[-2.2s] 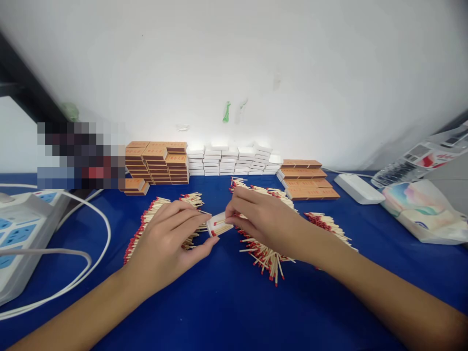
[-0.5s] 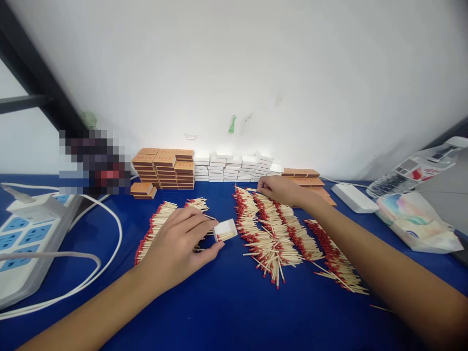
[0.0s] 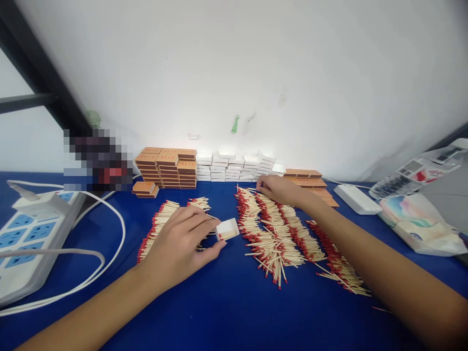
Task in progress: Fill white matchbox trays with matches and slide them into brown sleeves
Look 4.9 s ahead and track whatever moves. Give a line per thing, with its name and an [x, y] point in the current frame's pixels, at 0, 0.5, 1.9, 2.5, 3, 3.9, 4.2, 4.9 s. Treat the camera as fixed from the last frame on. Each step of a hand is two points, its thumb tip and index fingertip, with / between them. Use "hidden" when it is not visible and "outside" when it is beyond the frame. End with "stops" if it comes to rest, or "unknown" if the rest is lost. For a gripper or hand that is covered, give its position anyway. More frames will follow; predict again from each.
white matchbox tray: [227, 230] [226, 227] [225, 227] [224, 228] [221, 222] [222, 225] stops
red-tipped match: [254, 189] [233, 214] hidden hidden hidden hidden hidden hidden
red-tipped match: hidden hidden [246, 190] [246, 188] [222, 219] hidden hidden hidden
left hand: [222, 239]/[223, 225] [221, 235]/[222, 222] [220, 236]/[220, 223] [220, 236]/[219, 223] [218, 230]/[214, 220] [218, 233]/[219, 220] stops
right hand: [260, 188]/[260, 192] [245, 211]/[247, 214] [250, 190]/[251, 193] [252, 187]/[254, 190] [235, 212]/[237, 218] [243, 186]/[243, 190] [250, 187]/[251, 190] [244, 186]/[245, 190]

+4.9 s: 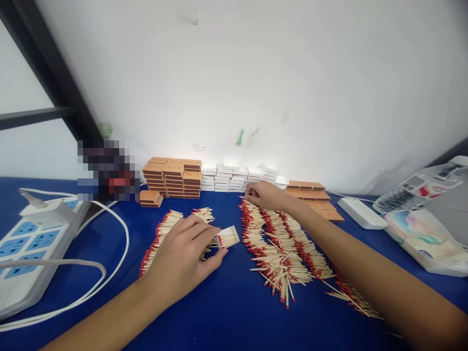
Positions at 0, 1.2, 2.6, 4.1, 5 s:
red-tipped match: [246, 197] [227, 235] hidden hidden hidden
red-tipped match: hidden hidden [252, 198] [264, 202] [267, 202]
right hand: [248, 197]/[250, 200] [240, 237]/[239, 240] [255, 198]/[258, 202] [267, 203]/[268, 205] [266, 200]/[271, 205]

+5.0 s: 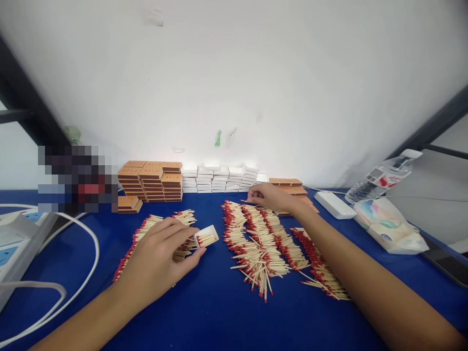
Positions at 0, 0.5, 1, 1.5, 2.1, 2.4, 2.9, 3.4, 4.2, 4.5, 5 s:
red-tipped match: [248, 202] [247, 201] [248, 201] [249, 201] [247, 202] [232, 207] [209, 240] [209, 242] hidden hidden hidden
right hand: [247, 200]/[252, 204] [250, 201]/[255, 204] [250, 201]/[255, 204] [250, 200]/[257, 203] [248, 200]/[252, 204] [234, 206]/[240, 210] [215, 238]/[220, 241] [219, 242]/[222, 246] [259, 197]/[260, 200] [263, 201]/[263, 204] [266, 203]/[265, 205]

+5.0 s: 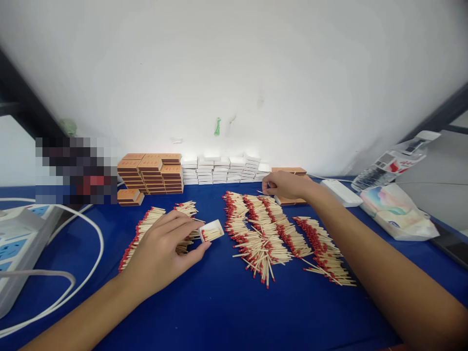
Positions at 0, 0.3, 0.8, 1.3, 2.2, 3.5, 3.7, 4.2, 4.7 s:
red-tipped match: [263, 192] [263, 192] [262, 192] [259, 190] [221, 211] hidden hidden hidden hidden
right hand: [269, 192]/[267, 194] [268, 192]/[268, 194] [266, 192]/[269, 194] [262, 191]/[264, 192] [226, 209]/[231, 212] [253, 194]/[255, 196] [252, 193]/[255, 196] [247, 193]/[253, 195] [251, 193]/[253, 196]

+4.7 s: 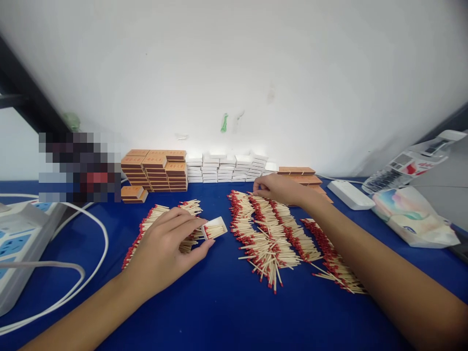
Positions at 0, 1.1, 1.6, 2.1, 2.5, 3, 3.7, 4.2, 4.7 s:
red-tipped match: [254, 194] [254, 193] [226, 215] [218, 225] [217, 228] hidden hidden hidden hidden
right hand: [258, 194]/[259, 197] [255, 192]/[257, 195] [229, 212]/[236, 214] [226, 225]/[230, 224] [226, 227]/[233, 233] [276, 192]/[277, 194] [266, 198]/[271, 197] stops

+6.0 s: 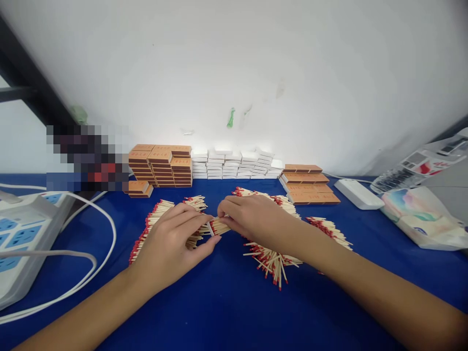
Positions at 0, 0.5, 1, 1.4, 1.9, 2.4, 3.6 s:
red-tipped match: hidden [248, 190] [246, 189] [249, 187] [251, 188] [224, 210] hidden
right hand: [224, 218]/[227, 222] [251, 185]/[252, 189] [249, 188]/[249, 192] [253, 189]/[253, 193] [254, 188]/[258, 193] [232, 208]/[237, 212] [255, 187]/[259, 191]

